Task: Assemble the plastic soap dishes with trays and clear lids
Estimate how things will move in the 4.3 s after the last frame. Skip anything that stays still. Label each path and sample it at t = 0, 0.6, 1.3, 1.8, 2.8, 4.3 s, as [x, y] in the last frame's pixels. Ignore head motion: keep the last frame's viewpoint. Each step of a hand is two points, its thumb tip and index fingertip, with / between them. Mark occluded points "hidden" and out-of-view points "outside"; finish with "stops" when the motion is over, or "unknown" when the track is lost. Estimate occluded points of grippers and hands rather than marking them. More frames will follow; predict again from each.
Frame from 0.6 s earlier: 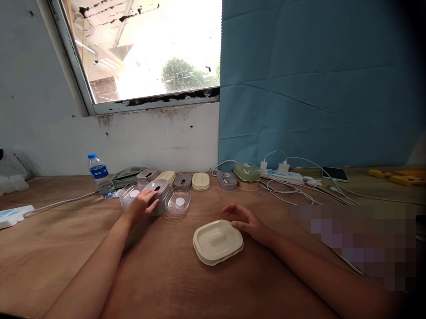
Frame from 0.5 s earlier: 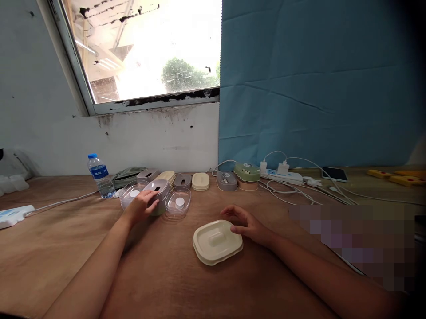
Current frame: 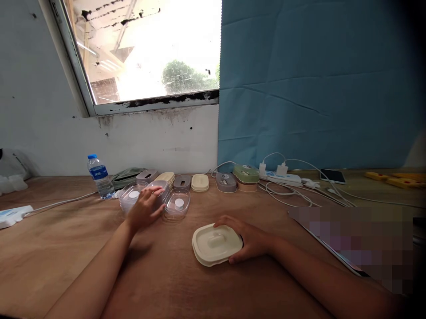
cream soap dish base: [216, 243] [224, 233] [171, 168] [168, 175] [163, 175] [163, 175]
clear plastic lid: [226, 178] [226, 178] [226, 178] [226, 178] [220, 178] [214, 233]
gray slotted soap tray: [226, 183] [226, 183] [226, 183] [226, 183] [221, 182] [216, 240]
left hand: [163, 205]/[166, 191] [206, 256]/[213, 247] [171, 174]/[170, 173] [164, 179]/[165, 179] [199, 231]/[203, 231] [202, 255]/[206, 219]
right hand: [235, 266]/[216, 229] [238, 243]/[223, 216] [230, 218]/[227, 213] [230, 215]/[228, 213] [220, 186]/[224, 180] [238, 254]/[235, 238]

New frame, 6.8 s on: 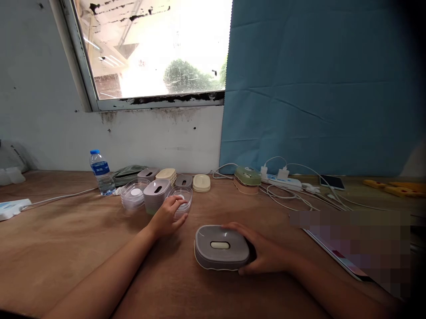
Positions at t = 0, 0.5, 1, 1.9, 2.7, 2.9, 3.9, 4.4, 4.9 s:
gray slotted soap tray: [222, 246] [230, 237] [234, 204] [187, 178] [189, 177] [188, 178] [184, 178] stops
cream soap dish base: [220, 245] [229, 235] [238, 227] [236, 229] [236, 228] [236, 222] [202, 177] stops
left hand: [186, 215]/[189, 203] [209, 261]/[217, 245] [216, 203]/[216, 199] [189, 181]/[188, 180] [189, 184]/[190, 181] [201, 176]/[200, 174] [188, 245]/[192, 245] stops
right hand: [247, 278]/[224, 227] [252, 249]/[236, 208] [264, 231]/[252, 198] [247, 234]/[245, 214] [247, 233]/[245, 215] [252, 228]/[253, 217] [200, 180]/[207, 182] [198, 183]/[204, 184] [227, 172]/[230, 167]

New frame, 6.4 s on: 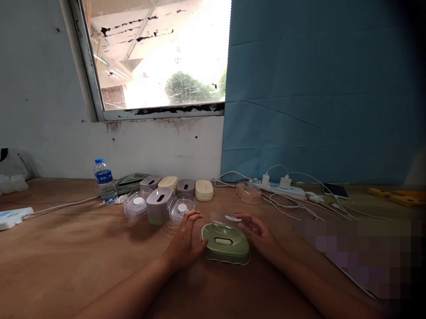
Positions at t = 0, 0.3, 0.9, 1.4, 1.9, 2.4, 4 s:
clear plastic lid: [229, 222] [234, 216] [196, 200] [184, 203] stops
green slotted soap tray: [225, 243] [226, 243] [226, 243] [226, 243] [226, 243] [226, 243] [245, 207]
cream soap dish base: [223, 241] [223, 241] [223, 241] [223, 241] [223, 241] [223, 241] [237, 249]
left hand: [204, 239]/[204, 217] [208, 253]/[221, 251] [191, 223]/[202, 215] [182, 215]/[189, 212] [185, 222]/[190, 211] [186, 218]/[191, 209] [223, 271]/[229, 244]
right hand: [240, 226]/[237, 218] [244, 218]/[246, 213] [251, 219]/[247, 220] [247, 229]/[249, 234] [246, 229]/[248, 234] [248, 228]/[248, 230] [252, 214]/[244, 212]

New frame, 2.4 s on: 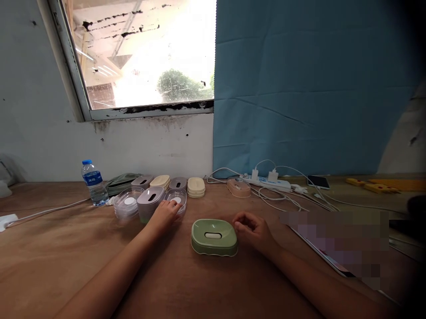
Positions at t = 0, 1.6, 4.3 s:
green slotted soap tray: [214, 237] [232, 202] [177, 180]
cream soap dish base: [213, 236] [224, 243] [231, 217]
left hand: [177, 216]/[182, 207] [210, 264]/[217, 238] [191, 217]/[198, 216]
right hand: [234, 222]/[235, 224] [239, 208]/[232, 207] unknown

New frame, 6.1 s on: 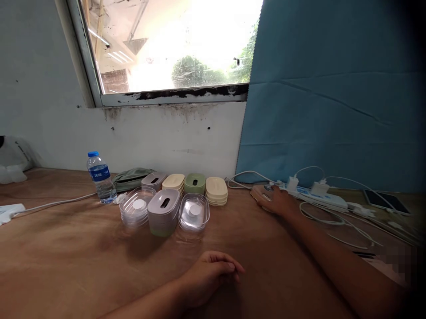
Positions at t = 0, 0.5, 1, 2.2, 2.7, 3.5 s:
clear plastic lid: [265, 193] [253, 249] [282, 272] [195, 214] [193, 215] [194, 211]
pink slotted soap tray: [265, 198] [255, 262] outside [254, 291] stops
cream soap dish base: hidden [252, 253] [253, 288] stops
left hand: [238, 269]/[243, 272] [226, 273]/[231, 265] [233, 294]/[229, 262] [199, 228]/[208, 218] [201, 228]/[204, 212] [229, 290]/[231, 269]
right hand: [259, 200]/[271, 187] [259, 271]/[253, 231] [286, 298]/[269, 244] [280, 254]/[278, 264] [275, 265]/[276, 273] outside/[253, 264]

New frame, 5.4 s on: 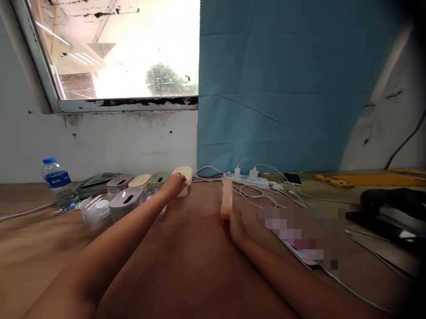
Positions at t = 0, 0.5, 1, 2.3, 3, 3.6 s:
pink slotted soap tray: hidden hidden [214, 201] [177, 206] stops

